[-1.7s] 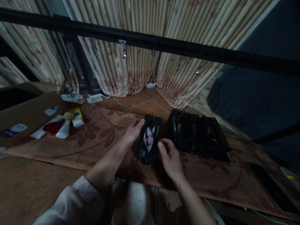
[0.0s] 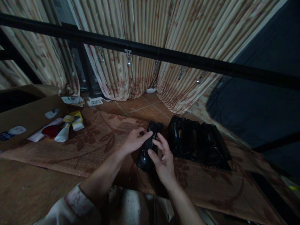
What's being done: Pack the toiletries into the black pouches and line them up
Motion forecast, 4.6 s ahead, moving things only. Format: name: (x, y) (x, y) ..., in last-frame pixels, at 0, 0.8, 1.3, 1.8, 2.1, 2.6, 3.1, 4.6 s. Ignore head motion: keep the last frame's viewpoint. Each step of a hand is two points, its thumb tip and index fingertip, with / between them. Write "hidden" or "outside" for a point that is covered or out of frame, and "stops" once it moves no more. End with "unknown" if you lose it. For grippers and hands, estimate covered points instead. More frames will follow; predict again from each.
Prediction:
left hand: (152, 133)/(149, 137) (155, 142)/(154, 129) (157, 142)/(159, 134) (157, 144)/(159, 141) (152, 149)/(153, 154) (153, 147)/(147, 154) (145, 132)/(141, 139) (140, 165)/(141, 166)
right hand: (150, 151)/(158, 135) (153, 146)/(160, 132) (152, 147)/(159, 132) (153, 146)/(161, 131) (153, 145)/(160, 131) (160, 144)/(164, 132) (170, 148)/(166, 147) (152, 161)/(151, 171)

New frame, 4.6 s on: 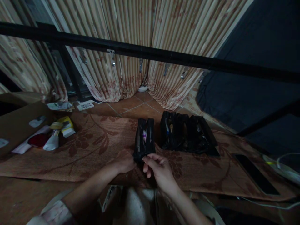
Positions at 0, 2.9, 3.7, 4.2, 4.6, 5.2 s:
black pouch with pink toiletries: (144, 140) (143, 140) (143, 141) (143, 141) (144, 140) (149, 132)
right hand: (144, 156)/(145, 165) (148, 165)/(148, 158) (147, 164)/(148, 155) (147, 165)/(148, 159) (147, 165)/(148, 159) (154, 155)/(157, 145)

